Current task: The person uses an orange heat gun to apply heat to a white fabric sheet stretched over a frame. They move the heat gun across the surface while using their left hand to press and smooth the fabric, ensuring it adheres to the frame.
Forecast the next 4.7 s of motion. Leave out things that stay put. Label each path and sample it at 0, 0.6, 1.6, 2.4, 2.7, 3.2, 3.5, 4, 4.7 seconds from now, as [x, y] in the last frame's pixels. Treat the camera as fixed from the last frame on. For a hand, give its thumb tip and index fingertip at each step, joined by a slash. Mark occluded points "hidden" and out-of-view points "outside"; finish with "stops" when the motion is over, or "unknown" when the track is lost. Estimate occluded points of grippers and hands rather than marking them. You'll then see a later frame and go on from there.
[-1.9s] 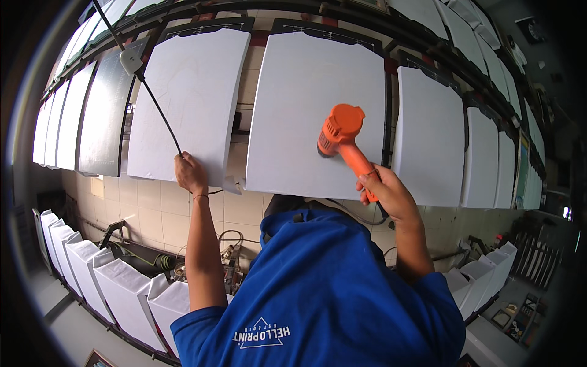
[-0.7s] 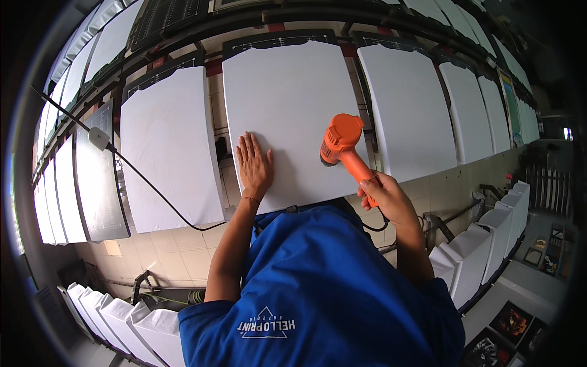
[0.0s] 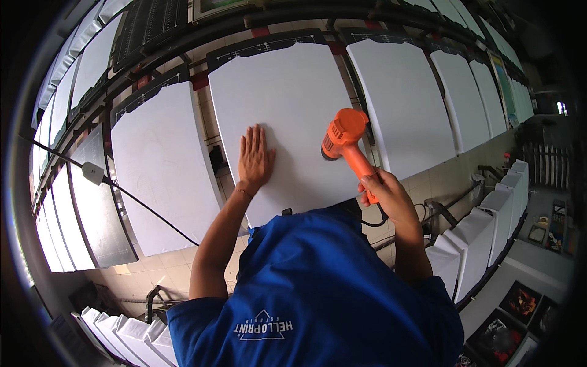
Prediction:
orange heat gun: [347, 140] [344, 131] [351, 138] [366, 137] [358, 116] [340, 113] [305, 126] [310, 132] [271, 116]
left hand: [273, 149]/[261, 129] [290, 187]/[285, 163] [288, 184]/[281, 159] [307, 160]/[304, 136] [300, 170]/[298, 146] [279, 169]/[269, 147] [272, 180]/[262, 157] [270, 185]/[259, 164] [267, 221]/[261, 199]
right hand: [365, 176]/[359, 179] [361, 165]/[355, 166] [366, 174]/[358, 174] [378, 170]/[371, 170] [372, 145]/[364, 148] [352, 148]/[347, 148] [332, 155]/[326, 157] [330, 168]/[327, 167] [291, 152]/[290, 151]

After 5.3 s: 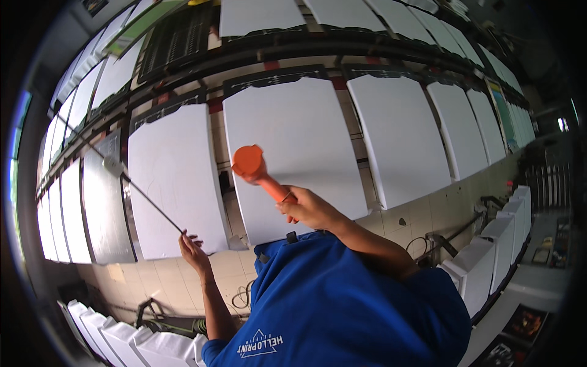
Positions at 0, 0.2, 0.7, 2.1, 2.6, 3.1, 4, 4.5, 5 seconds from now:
orange heat gun: [256, 171] [263, 180] [386, 155] [398, 79] [405, 79] [408, 79] [410, 95] [402, 105] [418, 95]
black power cord with white socket: [150, 201] [172, 206] [279, 179] [303, 163] stops
left hand: [186, 236]/[186, 230] [220, 236]/[226, 234] [320, 221]/[321, 230] [326, 205]/[327, 212] [325, 205]/[326, 212] [325, 206]/[326, 213] [326, 206]/[326, 212] [327, 205]/[328, 212] [323, 204]/[324, 211]
right hand: [279, 205]/[277, 200] [285, 213]/[286, 209] [403, 189]/[394, 184] [414, 97]/[411, 103] [418, 99]/[416, 104] [422, 97]/[420, 102] [428, 114]/[424, 119] [423, 122]/[420, 126] [434, 114]/[431, 118]

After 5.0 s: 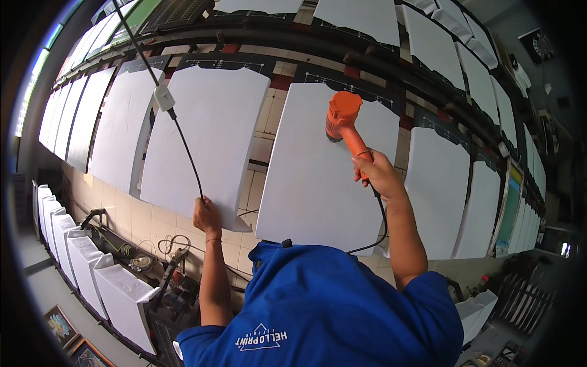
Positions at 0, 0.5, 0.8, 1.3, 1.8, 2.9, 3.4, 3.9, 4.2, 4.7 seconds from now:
orange heat gun: [345, 122] [360, 106] [363, 106] [368, 112] [383, 121] [402, 118] [404, 128] [399, 131] [400, 142] [384, 144]
right hand: [355, 157]/[355, 161] [364, 140]/[363, 146] [370, 135]/[368, 142] [370, 147]/[370, 150] [389, 151]/[387, 157] [401, 144]/[397, 151] [399, 154]/[396, 159] [397, 162]/[394, 167] [405, 171]/[401, 176] [389, 178]/[385, 182]

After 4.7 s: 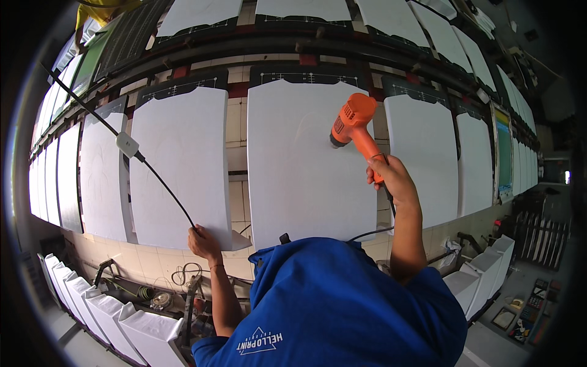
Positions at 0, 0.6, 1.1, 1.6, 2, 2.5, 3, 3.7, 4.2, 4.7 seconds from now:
orange heat gun: [356, 126] [377, 134] [363, 140] [308, 129] [285, 149] [286, 152] [383, 151] [315, 156] [361, 161] [309, 163]
right hand: [369, 159]/[368, 164] [386, 168]/[383, 171] [378, 175]/[375, 178] [329, 161]/[330, 166] [309, 182]/[311, 185] [306, 192]/[309, 192] [388, 184]/[384, 188] [331, 195]/[328, 195] [369, 196]/[366, 199] [327, 204]/[325, 205]

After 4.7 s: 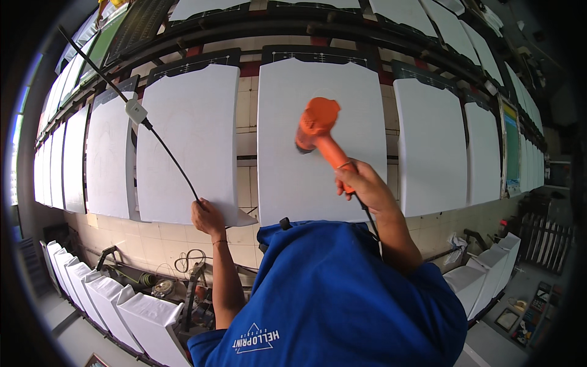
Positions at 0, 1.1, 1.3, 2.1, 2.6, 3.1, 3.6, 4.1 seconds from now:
orange heat gun: [319, 129] [339, 139] [392, 147] [287, 149] [368, 153] [372, 155] [298, 158] [285, 183]
left hand: [201, 199]/[203, 206] [201, 199]/[203, 206] [201, 199]/[203, 206] [204, 199]/[205, 205] [203, 199]/[205, 205] [193, 195]/[194, 197] [200, 197]/[202, 202] [200, 196]/[202, 201]
right hand: [338, 170]/[335, 173] [356, 179]/[351, 182] [397, 182]/[393, 185] [305, 190]/[304, 192] [374, 189]/[369, 191] [379, 192]/[374, 195] [320, 195]/[319, 197] [316, 218]/[316, 216]

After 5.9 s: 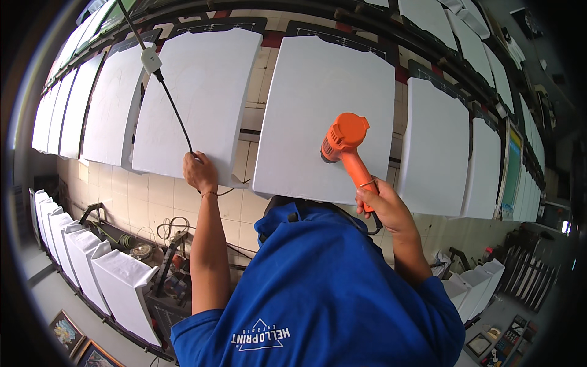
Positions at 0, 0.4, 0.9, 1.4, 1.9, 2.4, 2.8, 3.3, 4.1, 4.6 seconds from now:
orange heat gun: [347, 145] [352, 124] [348, 142] [352, 116] [362, 133] [367, 151] [375, 137] [386, 137] [389, 142] [394, 164]
left hand: [197, 152]/[198, 159] [196, 153]/[196, 158] [197, 152]/[196, 157] [197, 152]/[197, 158] [196, 152]/[196, 158] [197, 151]/[195, 156] [234, 152]/[212, 138] [308, 151]/[300, 128] [317, 149]/[318, 125] [317, 110]/[318, 89]
right hand: [360, 191]/[356, 190] [361, 169]/[359, 173] [363, 186]/[357, 186] [361, 155]/[358, 161] [375, 175]/[369, 177] [383, 191]/[377, 193] [381, 180]/[372, 181] [387, 176]/[380, 179] [390, 181]/[382, 184] [396, 202]/[389, 205]

